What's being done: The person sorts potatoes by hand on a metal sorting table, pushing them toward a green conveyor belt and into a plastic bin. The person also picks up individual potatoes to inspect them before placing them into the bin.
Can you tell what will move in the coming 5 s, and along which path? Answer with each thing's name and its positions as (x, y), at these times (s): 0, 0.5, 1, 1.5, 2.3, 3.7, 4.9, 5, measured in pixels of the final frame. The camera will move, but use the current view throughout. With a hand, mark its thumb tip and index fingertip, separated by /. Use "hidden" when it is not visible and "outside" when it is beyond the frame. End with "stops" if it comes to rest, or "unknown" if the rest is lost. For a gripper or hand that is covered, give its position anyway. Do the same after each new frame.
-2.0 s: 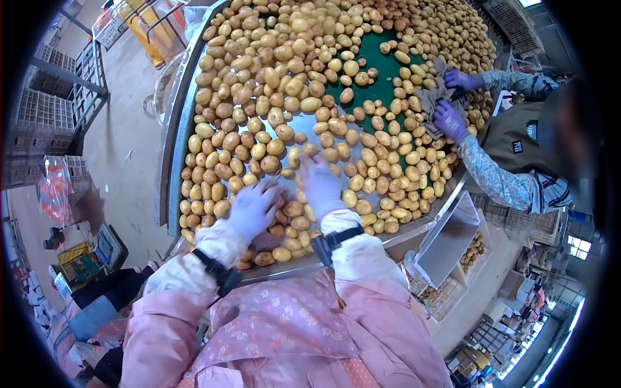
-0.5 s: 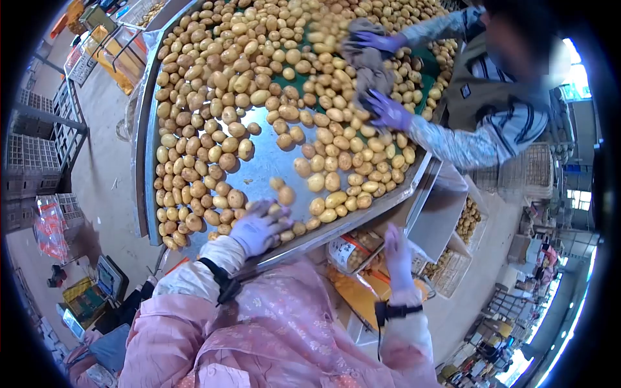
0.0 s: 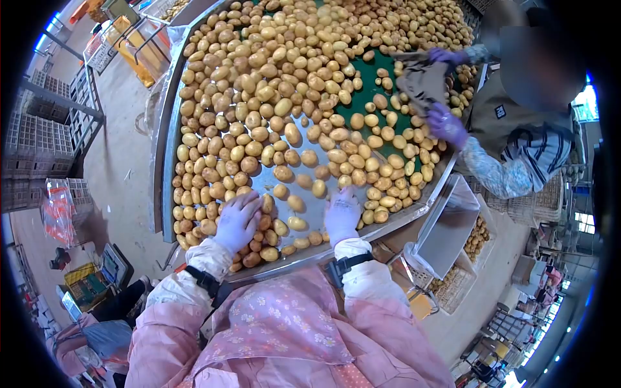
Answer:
small yellow potato: hidden hidden hidden hidden (252, 152) (336, 274) (338, 280) (340, 277)
left hand: (256, 215)/(261, 200) (279, 175)/(288, 163) (254, 186)/(254, 181) (264, 120)/(267, 113) (255, 158)/(258, 149) (332, 279)/(338, 266) (338, 280)/(345, 271) (326, 286)/(333, 273)
right hand: (326, 205)/(331, 194) (434, 243)/(441, 238) (295, 147)/(297, 137) (283, 125)/(289, 109) (469, 258)/(479, 250) (376, 299)/(367, 285) (329, 281)/(339, 268) (334, 275)/(341, 266)

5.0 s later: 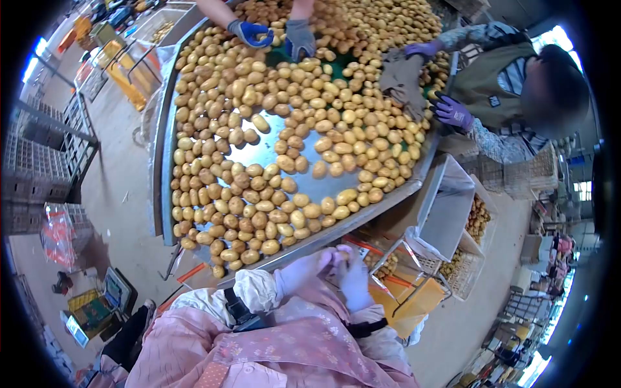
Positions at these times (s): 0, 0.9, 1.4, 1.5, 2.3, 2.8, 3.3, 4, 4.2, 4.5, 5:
left hand: (329, 266)/(336, 254) (267, 245)/(261, 233) (265, 244)/(265, 228) (260, 252)/(261, 239) (178, 143)/(174, 132) (244, 248)/(244, 230) (229, 193)/(227, 186) (250, 251)/(257, 237) (240, 239)/(240, 223) (232, 256)/(234, 239) (186, 180)/(181, 168)
right hand: (337, 256)/(343, 246) (284, 217)/(283, 196) (383, 260)/(390, 247) (393, 240)/(406, 226) (200, 121)/(202, 99) (292, 215)/(287, 198) (255, 193)/(253, 182) (452, 241)/(460, 230) (419, 204)/(429, 192) (263, 238)/(251, 219) (225, 146)/(222, 126)

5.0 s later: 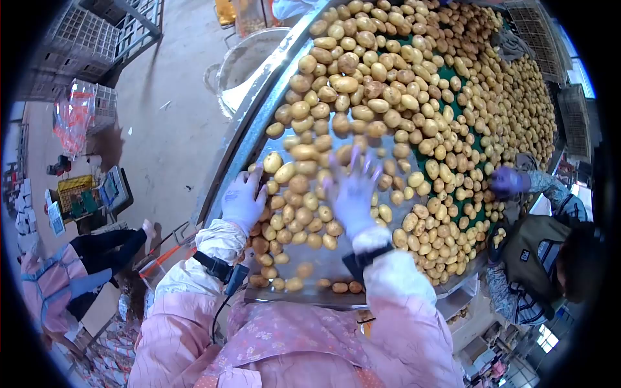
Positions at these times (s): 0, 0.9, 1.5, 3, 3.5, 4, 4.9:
left hand: (262, 189)/(261, 170) (257, 263)/(259, 250) (292, 252)/(304, 231) (251, 249)/(257, 229) (284, 211)/(286, 193) (293, 263)/(302, 247) (266, 235)/(271, 228)
right hand: (328, 181)/(337, 155) (373, 237)/(375, 227) (346, 273)/(361, 251) (382, 218)/(400, 197) (368, 244)/(383, 226) (370, 285)/(369, 275) (384, 323)/(395, 316)

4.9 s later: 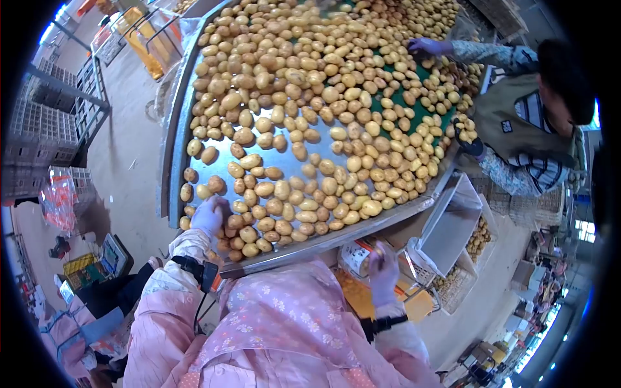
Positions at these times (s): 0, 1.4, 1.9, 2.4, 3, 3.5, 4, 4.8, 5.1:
left hand: (219, 207)/(222, 200) (197, 170)/(191, 152) (253, 212)/(254, 188) (265, 254)/(269, 235) (240, 252)/(243, 241) (191, 239)/(191, 230) (234, 249)/(235, 239) (236, 215)/(241, 192) (274, 221)/(278, 212)
right hand: (373, 255)/(381, 242) (328, 131)/(340, 109) (332, 162)/(312, 161) (312, 207)/(307, 205) (243, 213)/(243, 196) (266, 185)/(270, 171) (318, 196)/(327, 170) (311, 177)/(308, 152) (286, 233)/(284, 207)

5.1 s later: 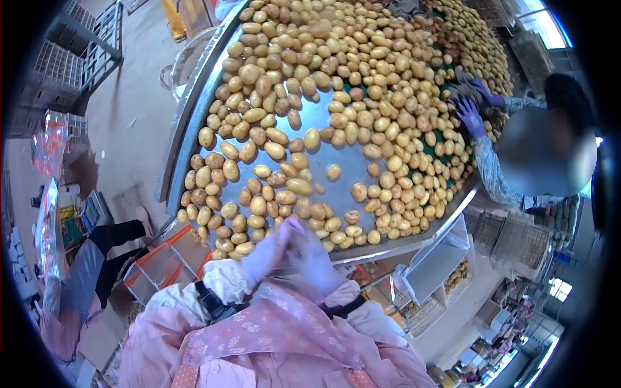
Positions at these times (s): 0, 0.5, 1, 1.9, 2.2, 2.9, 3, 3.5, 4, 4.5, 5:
yellow-brown potato: hidden hidden hidden (314, 234) (346, 262) hidden hidden hidden hidden hidden hidden
left hand: (286, 237)/(289, 226) (300, 196)/(307, 186) (315, 249)/(331, 235) (233, 243)/(239, 232) (244, 262)/(251, 259) (264, 251)/(264, 246) (267, 251)/(266, 251) (302, 272)/(304, 266) (258, 264)/(272, 251) (201, 177)/(202, 165) (239, 207)/(239, 181)
right hand: (294, 249)/(298, 224) (416, 312)/(422, 306) (349, 257)/(355, 242) (310, 243)/(317, 229) (338, 264)/(347, 253) (406, 312)/(407, 309) (442, 306)/(444, 304) (362, 270)/(361, 262) (284, 232)/(277, 217) (302, 189)/(299, 176) (383, 277)/(393, 270)

